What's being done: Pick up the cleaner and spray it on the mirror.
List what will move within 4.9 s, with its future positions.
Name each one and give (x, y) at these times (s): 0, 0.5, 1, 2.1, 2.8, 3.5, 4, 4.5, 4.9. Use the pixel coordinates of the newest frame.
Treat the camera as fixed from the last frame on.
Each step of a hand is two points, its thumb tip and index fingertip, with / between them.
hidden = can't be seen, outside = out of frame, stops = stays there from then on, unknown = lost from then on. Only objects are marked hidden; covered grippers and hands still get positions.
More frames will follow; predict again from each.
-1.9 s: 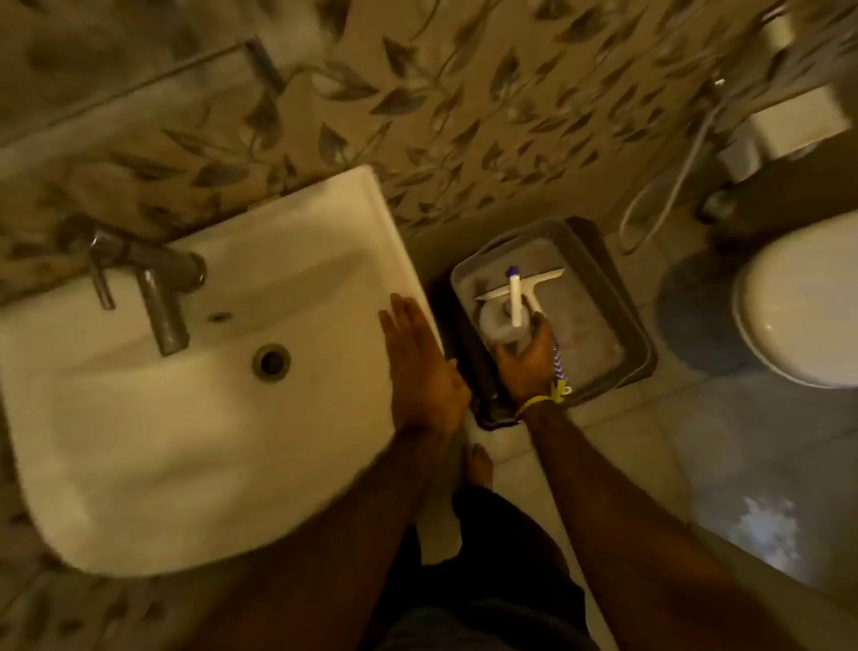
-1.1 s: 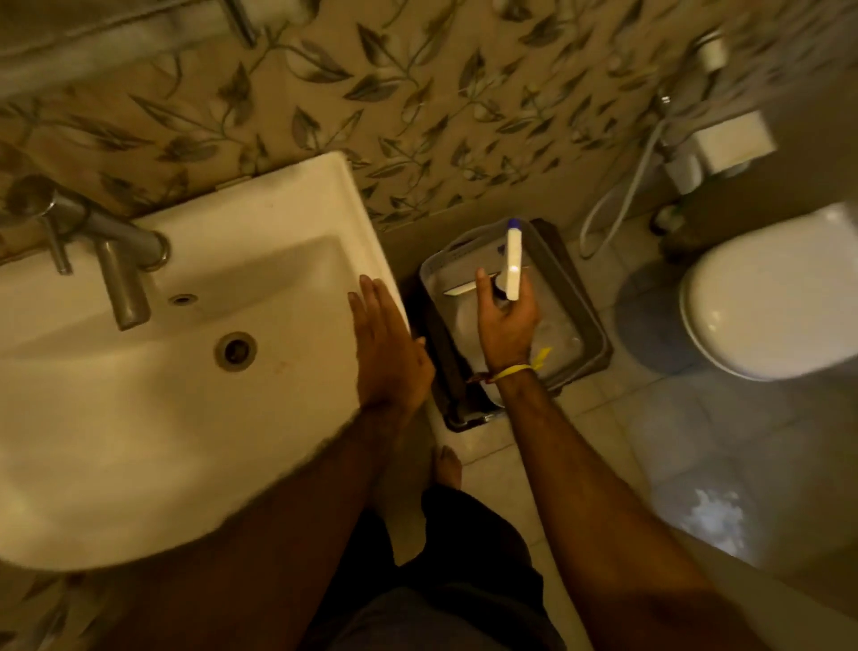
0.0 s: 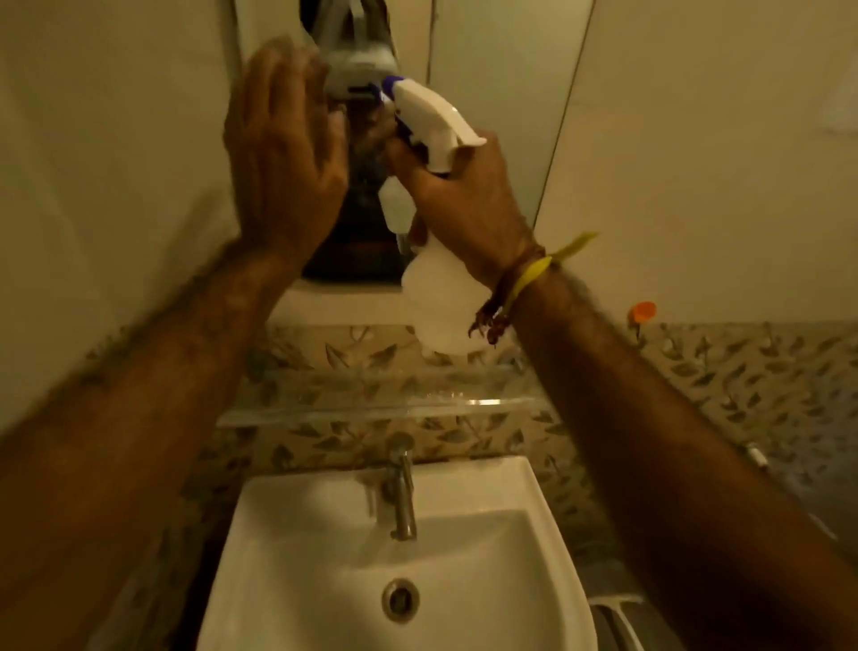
white spray bottle with blue nozzle: (442, 242) outside (435, 6) (481, 49) (413, 193) (462, 276) (488, 174) (511, 47) (575, 2)
left hand: (337, 108)/(302, 54) outside outside (305, 26)/outside (276, 106)/(214, 27) (292, 161)/(227, 97) (311, 7)/outside (359, 26)/outside (342, 30)/outside
right hand: (395, 147)/(416, 111) outside outside outside (324, 87)/(340, 58) (358, 266)/(379, 255) (393, 120)/(396, 105) outside outside

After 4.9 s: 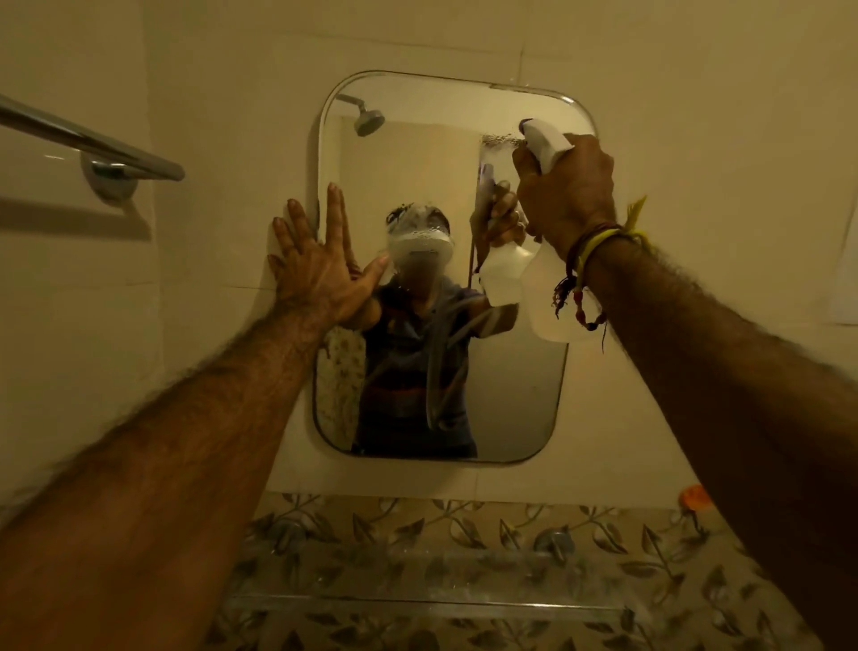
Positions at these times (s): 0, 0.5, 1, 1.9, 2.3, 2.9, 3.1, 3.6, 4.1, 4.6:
white spray bottle with blue nozzle: (560, 248) (584, 303) (498, 357) (597, 412) (559, 506) (444, 491) (448, 496) (556, 539) (581, 523) outside
left hand: (389, 262)/(328, 190) (386, 268)/(323, 200) (367, 302)/(309, 239) (380, 339)/(315, 276) (350, 381)/(299, 325) (331, 371)/(299, 327) (338, 375)/(299, 329) (343, 372)/(299, 336) (357, 398)/(314, 359) (507, 627)/(488, 552)
right hand: (518, 145)/(535, 139) (553, 209)/(566, 206) (419, 291)/(432, 285) (545, 328)/(559, 332) (509, 413)/(518, 425) (376, 435)/(385, 436) (368, 456)/(374, 449) (498, 471)/(509, 464) (538, 438)/(547, 445) (567, 539)/(573, 538)

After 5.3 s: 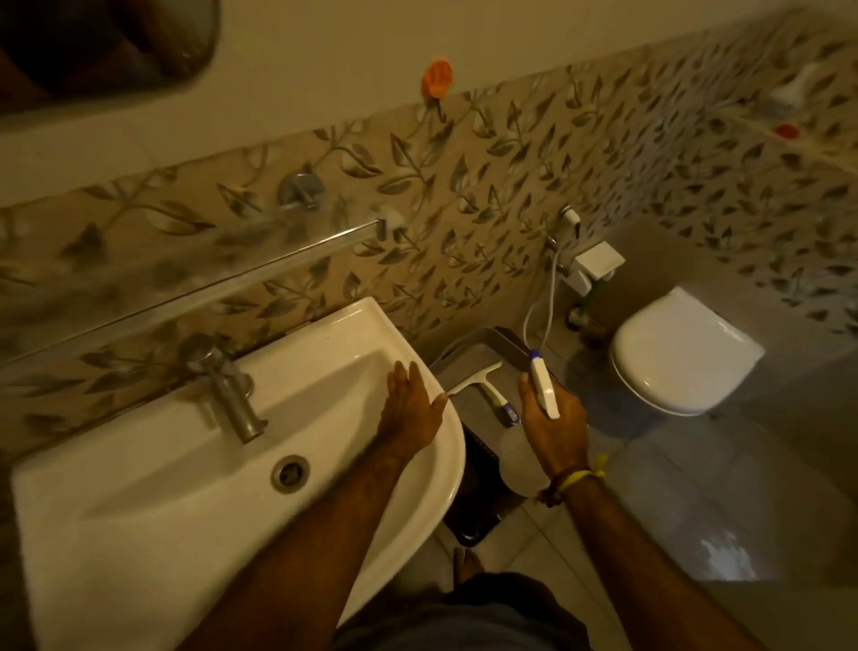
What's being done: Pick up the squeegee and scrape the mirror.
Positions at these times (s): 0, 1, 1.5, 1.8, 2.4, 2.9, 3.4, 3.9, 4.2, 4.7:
white spray bottle with blue nozzle: (531, 436) (474, 388) (471, 394) (471, 394) (471, 394) (471, 394) hidden hidden hidden hidden
white squeegee with blue striped handle: (493, 395) (493, 395) (497, 397) (507, 383) (528, 352) (524, 318) (373, 32) hidden hidden hidden
right hand: (524, 377)/(520, 387) (468, 378)/(473, 378) (500, 401)/(507, 396) unknown

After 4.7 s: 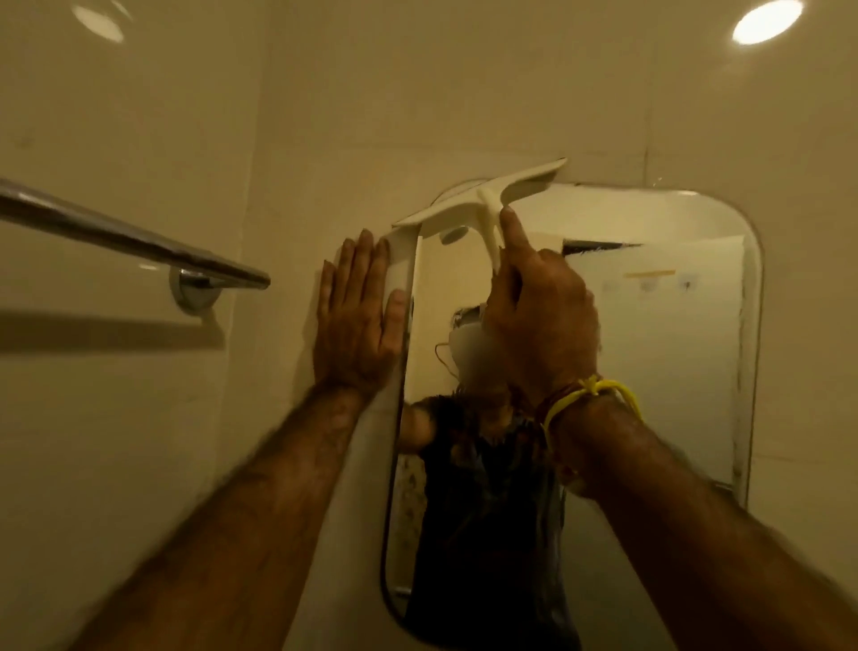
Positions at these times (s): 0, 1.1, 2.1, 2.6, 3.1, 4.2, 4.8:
white squeegee with blue striped handle: (496, 242) (551, 301) (619, 338) (637, 368) (600, 402) (499, 282) (483, 269)
left hand: (394, 289)/(378, 241) (454, 327)/(413, 255) (466, 366)/(450, 282) (465, 365)/(447, 283) (463, 364)/(444, 281) (445, 348)/(403, 271) (449, 353)/(410, 275)
right hand: (504, 259)/(512, 202) (542, 331)/(569, 273) (598, 351)/(651, 306) (618, 377)/(673, 340) (580, 411)/(638, 376) (498, 303)/(502, 241) (491, 297)/(477, 237)

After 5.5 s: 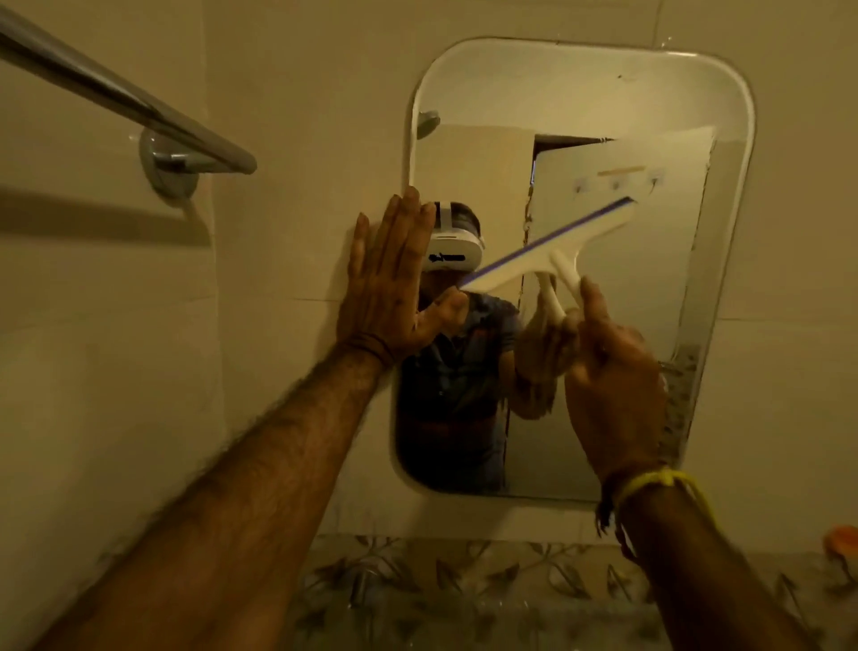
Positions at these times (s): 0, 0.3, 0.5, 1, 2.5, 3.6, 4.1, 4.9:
white squeegee with blue striped handle: (579, 293) (628, 211) (634, 286) (614, 305) (526, 278) (659, 327) (567, 362) (514, 321)
right hand: (579, 323)/(593, 270) (617, 247)/(648, 182) (617, 309)/(652, 256) (603, 309)/(653, 270) (530, 315)/(527, 253) (652, 336)/(698, 298) (555, 371)/(599, 337) (516, 356)/(515, 294)

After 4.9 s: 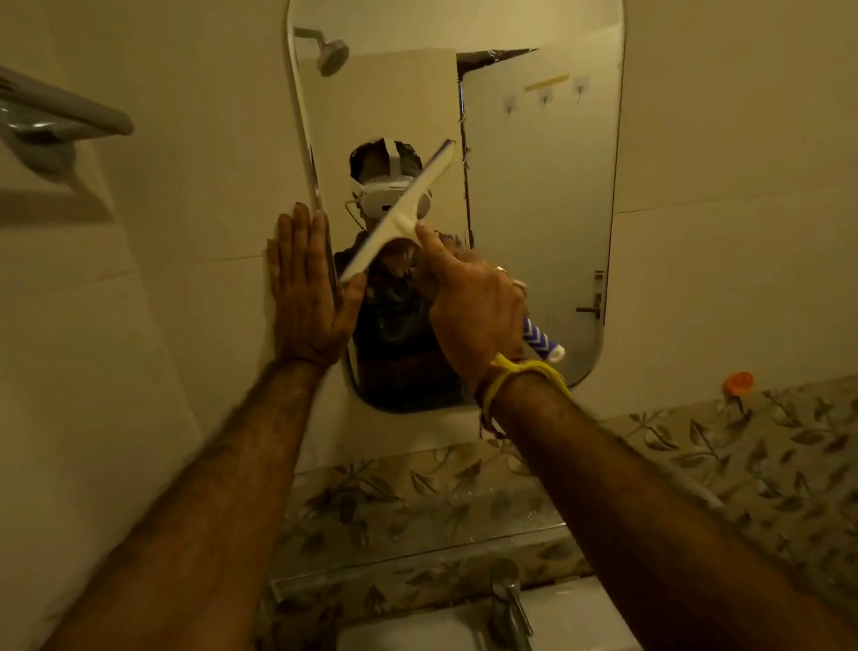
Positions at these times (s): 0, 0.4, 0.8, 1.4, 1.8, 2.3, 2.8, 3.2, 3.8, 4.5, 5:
white squeegee with blue striped handle: (429, 244) (504, 246) (594, 222) (492, 339) (420, 320) (449, 362) (540, 339) (561, 388) (548, 373) (436, 406) (433, 393)
left hand: (359, 267)/(312, 216) (389, 266)/(324, 220) (389, 281)/(325, 232) (371, 295)/(324, 243) (342, 288)/(295, 238) (354, 305)/(309, 260) (381, 322)/(328, 287) (383, 326)/(329, 291) (378, 333)/(328, 294) (336, 326)/(290, 290) (382, 367)/(328, 334)
right hand: (438, 277)/(424, 218) (494, 274)/(510, 223) (586, 223)/(611, 181) (487, 337)/(511, 294) (413, 339)/(421, 290) (467, 386)/(451, 347) (542, 354)/(539, 317) (566, 380)/(564, 360) (560, 361)/(558, 351) (446, 424)/(424, 382) (440, 415)/(405, 381)

